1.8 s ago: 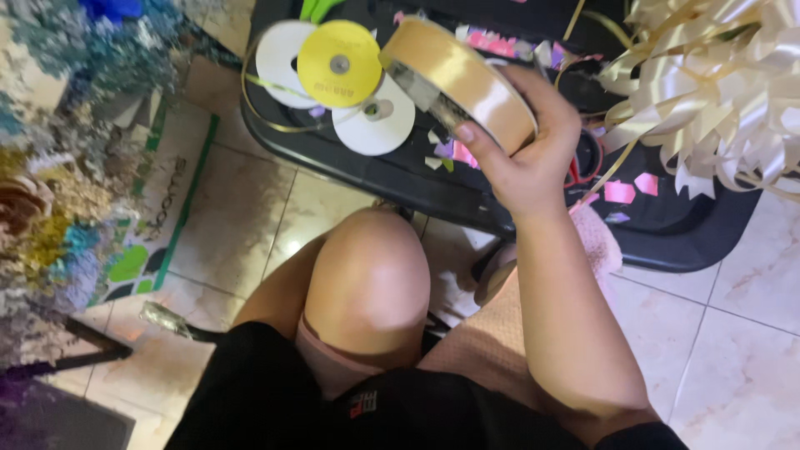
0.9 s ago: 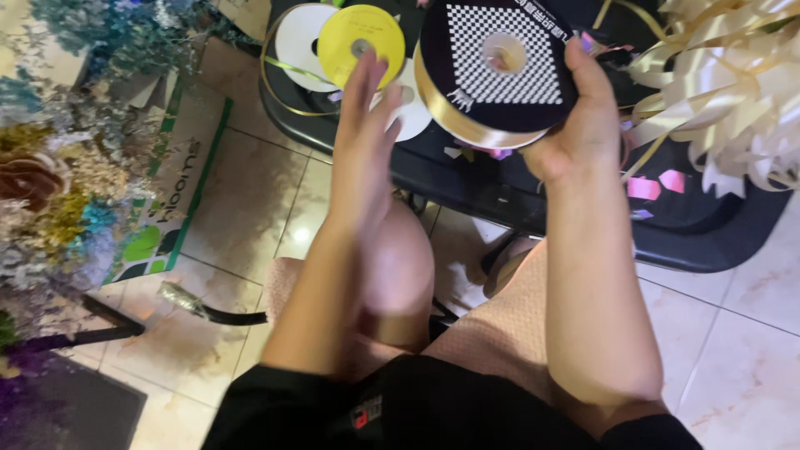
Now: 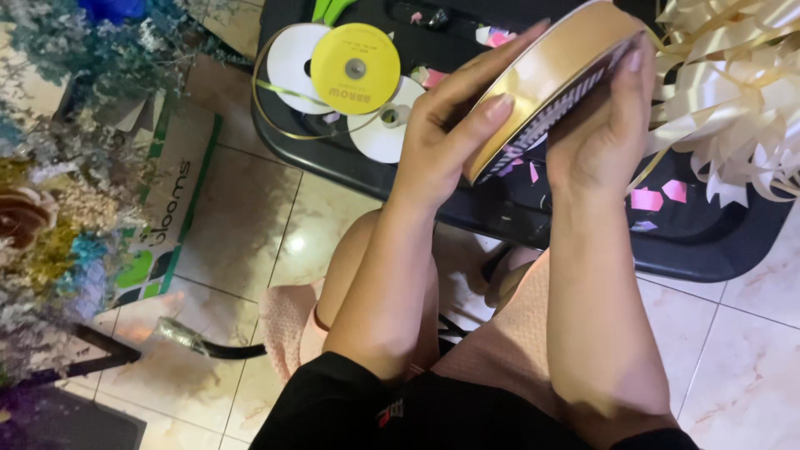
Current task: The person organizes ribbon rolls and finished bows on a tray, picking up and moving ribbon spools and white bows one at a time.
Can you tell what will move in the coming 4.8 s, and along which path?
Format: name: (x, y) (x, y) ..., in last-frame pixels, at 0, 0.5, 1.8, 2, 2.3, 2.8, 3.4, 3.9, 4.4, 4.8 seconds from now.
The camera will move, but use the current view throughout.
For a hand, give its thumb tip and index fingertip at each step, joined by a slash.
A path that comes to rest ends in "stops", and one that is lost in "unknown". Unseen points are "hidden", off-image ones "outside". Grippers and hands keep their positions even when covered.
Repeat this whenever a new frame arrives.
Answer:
wide gold ribbon roll with black checkered side: (556, 87) (547, 85) (505, 96) (496, 83) (470, 68) outside outside outside stops
left hand: (513, 100)/(534, 40) (506, 110)/(522, 75) (471, 94)/(492, 88) (465, 64)/(493, 68) (422, 34)/(467, 31) (385, 58)/(406, 41) (415, 54)/(426, 39) (404, 66)/(409, 43) (557, 84)/(537, 33) (551, 75)/(535, 30)
right hand: (636, 54)/(614, 28) (641, 66)/(630, 29) (565, 50)/(554, 36) (561, 60)/(553, 40) (528, 78)/(512, 55) (480, 11)/(471, 8) outside outside (383, 70)/(408, 36) (398, 73)/(415, 35)

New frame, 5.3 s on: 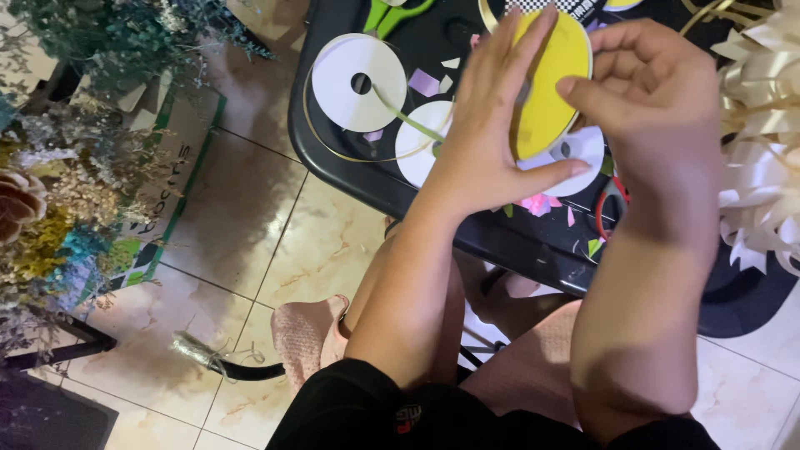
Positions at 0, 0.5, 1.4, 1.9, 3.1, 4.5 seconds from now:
yellow spool of green ribbon: (550, 82) (535, 77) (524, 108) (559, 125) (579, 131) (590, 128)
left hand: (589, 163)/(546, 17) (572, 139)/(522, 18) (472, 67)/(507, 65) (486, 83)/(530, 106) (553, 139)/(557, 122) (594, 131)/(604, 118)
right hand: (561, 82)/(581, 47) (570, 157)/(551, 113) (579, 155)/(591, 147) (624, 134)/(623, 133) (651, 140)/(654, 137) (621, 138)/(626, 139)

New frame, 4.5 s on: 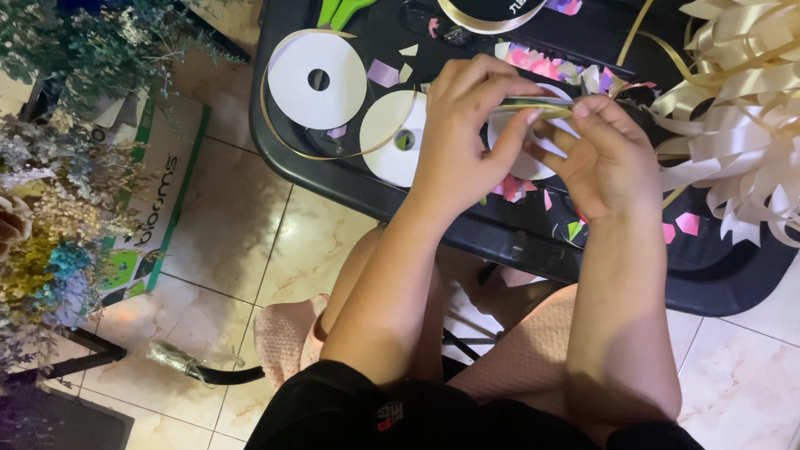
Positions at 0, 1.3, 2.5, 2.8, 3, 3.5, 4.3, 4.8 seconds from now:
yellow spool of green ribbon: (538, 105) (532, 105) (519, 98) (507, 82) (489, 84) (510, 90) (501, 85) (524, 84)
left hand: (533, 108)/(542, 93) (543, 148)/(526, 61) (518, 129)/(502, 74) (504, 93)/(499, 65) (486, 77)/(506, 61) (524, 92)/(524, 77) (512, 83)/(508, 76) (519, 89)/(546, 91)
right hand: (575, 113)/(580, 114) (575, 110)/(576, 113) (593, 103)/(576, 114) (522, 132)/(546, 108) (486, 155)/(534, 76) (510, 153)/(527, 79) (508, 141)/(519, 96) (537, 117)/(537, 94)

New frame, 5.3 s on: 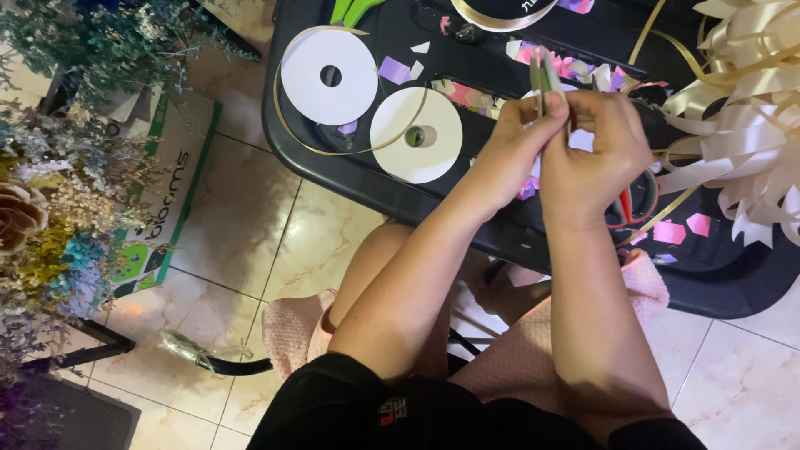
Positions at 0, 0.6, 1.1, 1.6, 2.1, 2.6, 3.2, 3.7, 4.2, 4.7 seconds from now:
yellow spool of green ribbon: (545, 90) (517, 101) (519, 102) (513, 108) (515, 113) (517, 130) (505, 117) (485, 13) outside (386, 7)
left hand: (558, 98)/(549, 114) (503, 108)/(514, 65) (501, 100)/(501, 67) (482, 91)/(481, 75) (479, 90)/(485, 71) (488, 97)/(506, 85) (465, 95)/(488, 81) (411, 59)/(423, 37) (414, 48)/(399, 18) (310, 70)/(296, 52)
right hand: (559, 92)/(562, 105) (526, 111)/(529, 114) (520, 118)/(525, 118) (491, 132)/(498, 137) (501, 146)/(503, 147) (532, 136)/(537, 128) (527, 141)/(529, 122) (518, 1)/outside outside (424, 131)/(401, 109)

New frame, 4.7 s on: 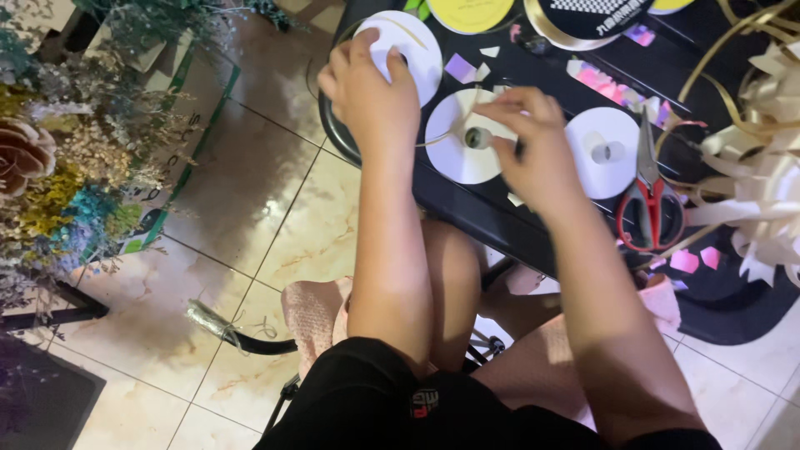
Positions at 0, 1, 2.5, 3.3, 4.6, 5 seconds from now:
flat white spool disc: (398, 60) (401, 62) (413, 61) (413, 61) (433, 44) (424, 47)
thin gold ribbon strip: (431, 141) (497, 93) (504, 96) (455, 113) (486, 39) (486, 39)
left hand: (391, 53)/(378, 33) (400, 59)/(418, 42) (332, 42)/(352, 48) (418, 72)/(436, 84) (395, 44)/(398, 40) (369, 34)/(369, 26)
right hand: (496, 134)/(481, 108) (611, 144)/(603, 146) (619, 154)/(618, 166) (681, 132)/(638, 138) (690, 131)/(650, 139) (662, 138)/(635, 142)

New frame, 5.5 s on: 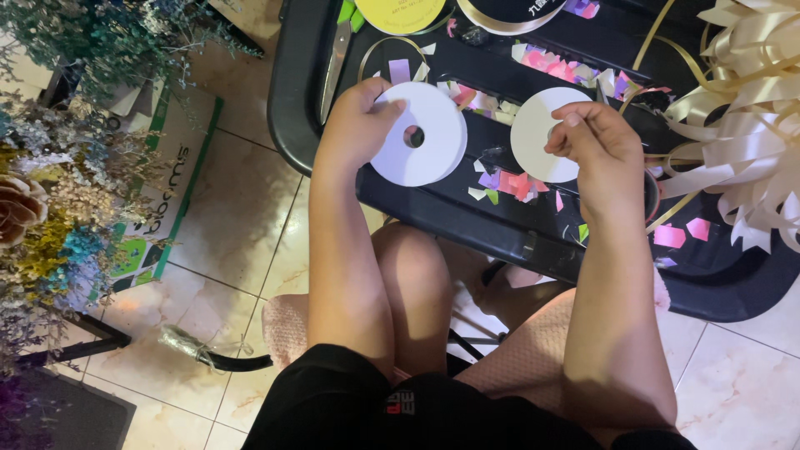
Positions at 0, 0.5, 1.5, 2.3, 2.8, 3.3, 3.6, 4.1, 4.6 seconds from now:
flat white spool disc: (414, 135) (420, 145) (435, 134) (447, 148) (447, 149) (446, 149) (447, 141) (432, 89) (552, 112)
white spool half with core: (425, 136) (425, 136) (439, 133) (448, 147) (448, 148) (447, 149) (449, 141) (435, 91) (553, 114)
white spool half with core: (554, 134) (554, 134) (534, 141) (512, 131) (510, 135) stops
thin gold ribbon strip: (390, 39) (390, 39) (390, 39) (390, 39) (390, 39) (390, 39) (390, 39) (474, 25) (446, 46)
left hand: (399, 103)/(396, 110) (414, 140)/(405, 110) (429, 132)/(430, 81) (447, 151)/(453, 101) (436, 126)/(434, 115) (434, 137)/(412, 112) (437, 126)/(422, 112) (412, 60)/(404, 58) (412, 57)/(407, 82)
right hand: (571, 117)/(557, 118) (568, 116)/(559, 117) (533, 151)/(533, 126) (470, 161)/(484, 113) (471, 159)/(467, 111) (455, 172)/(457, 132) (485, 161)/(487, 114) (537, 141)/(537, 119) (575, 119)/(587, 92)

